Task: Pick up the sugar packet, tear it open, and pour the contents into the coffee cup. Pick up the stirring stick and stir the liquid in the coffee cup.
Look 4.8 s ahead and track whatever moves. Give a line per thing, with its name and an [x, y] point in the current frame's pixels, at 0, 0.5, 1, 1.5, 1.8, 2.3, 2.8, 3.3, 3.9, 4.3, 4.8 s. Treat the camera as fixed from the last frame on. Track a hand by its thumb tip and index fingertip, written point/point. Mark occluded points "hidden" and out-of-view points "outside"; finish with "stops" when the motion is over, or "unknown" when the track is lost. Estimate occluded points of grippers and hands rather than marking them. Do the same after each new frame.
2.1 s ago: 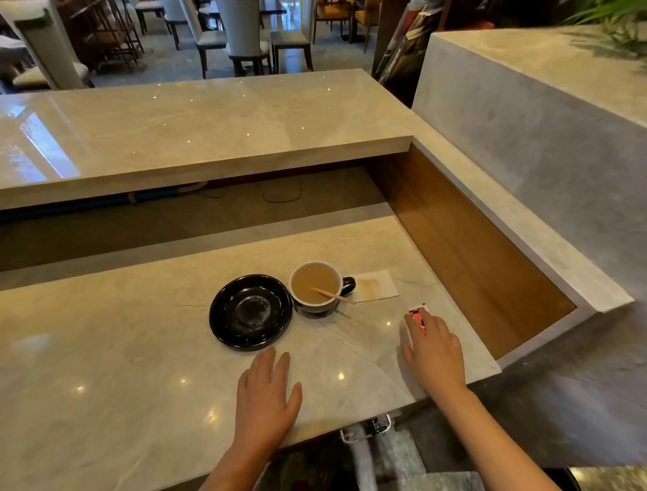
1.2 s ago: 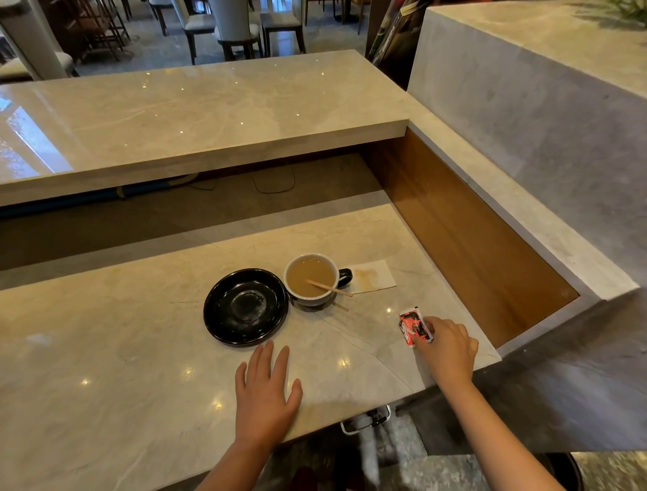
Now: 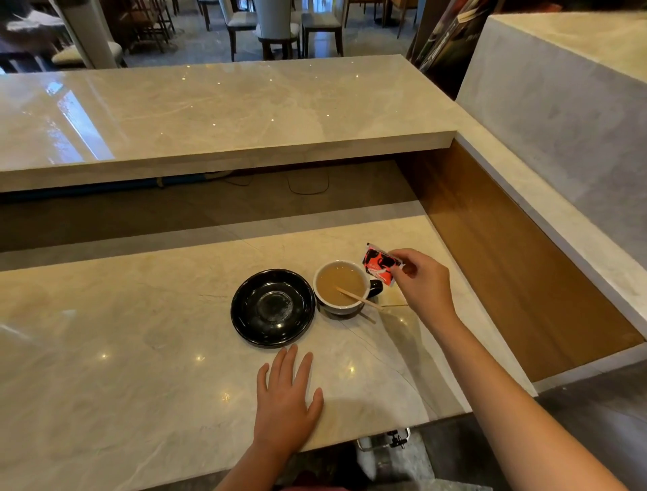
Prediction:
red and black sugar packet: [381, 264] [360, 269] [386, 271] [445, 330] stops
wooden stirring stick: [360, 299] [360, 299] [360, 299] [360, 299] [360, 299] [360, 299] [356, 298] [349, 276] [364, 297] [354, 278] [361, 293]
right hand: [393, 266]/[388, 252] [372, 266]/[362, 255] [402, 282]/[400, 276] [463, 333]/[458, 332] [463, 338]/[462, 331] [437, 349]/[436, 334] [377, 317]/[369, 304] [360, 274]/[354, 269] [375, 287]/[368, 289] [370, 278]/[361, 275] [369, 283]/[363, 287]

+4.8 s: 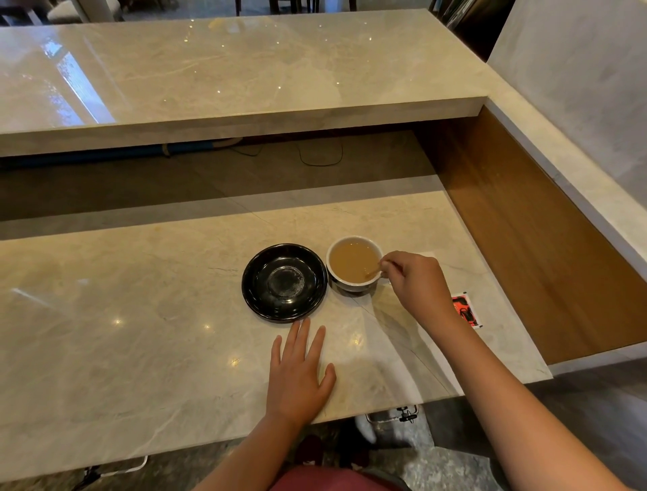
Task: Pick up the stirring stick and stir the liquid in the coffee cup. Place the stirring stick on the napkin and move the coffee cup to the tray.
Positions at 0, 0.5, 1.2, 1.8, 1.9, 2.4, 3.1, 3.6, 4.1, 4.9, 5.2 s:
wooden stirring stick: [377, 270] [373, 255] [363, 261] [381, 268] [374, 272] [372, 248] [387, 274] [404, 280] [444, 272] [411, 281] [411, 280]
right hand: [386, 260]/[379, 264] [386, 253]/[378, 253] [379, 253]/[369, 254] [391, 260]/[384, 263] [386, 263]/[377, 267] [387, 246]/[378, 247] [403, 272]/[391, 272] [447, 284]/[437, 280] [477, 277]/[469, 268] [426, 321]/[417, 303] [425, 323]/[419, 311]

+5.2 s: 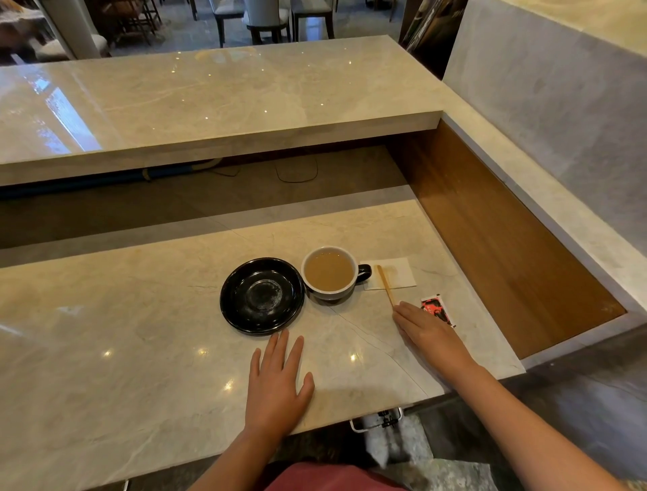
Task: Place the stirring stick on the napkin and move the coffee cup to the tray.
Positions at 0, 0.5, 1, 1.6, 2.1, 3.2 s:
black coffee cup with white rim: [330, 272] [330, 272] [326, 274] [326, 274] [290, 266] [253, 284]
right hand: [400, 327]/[395, 316] [351, 302]/[353, 268] [322, 302]/[309, 244] [317, 301]/[312, 248] [283, 296]/[273, 237] [254, 311]/[234, 261]

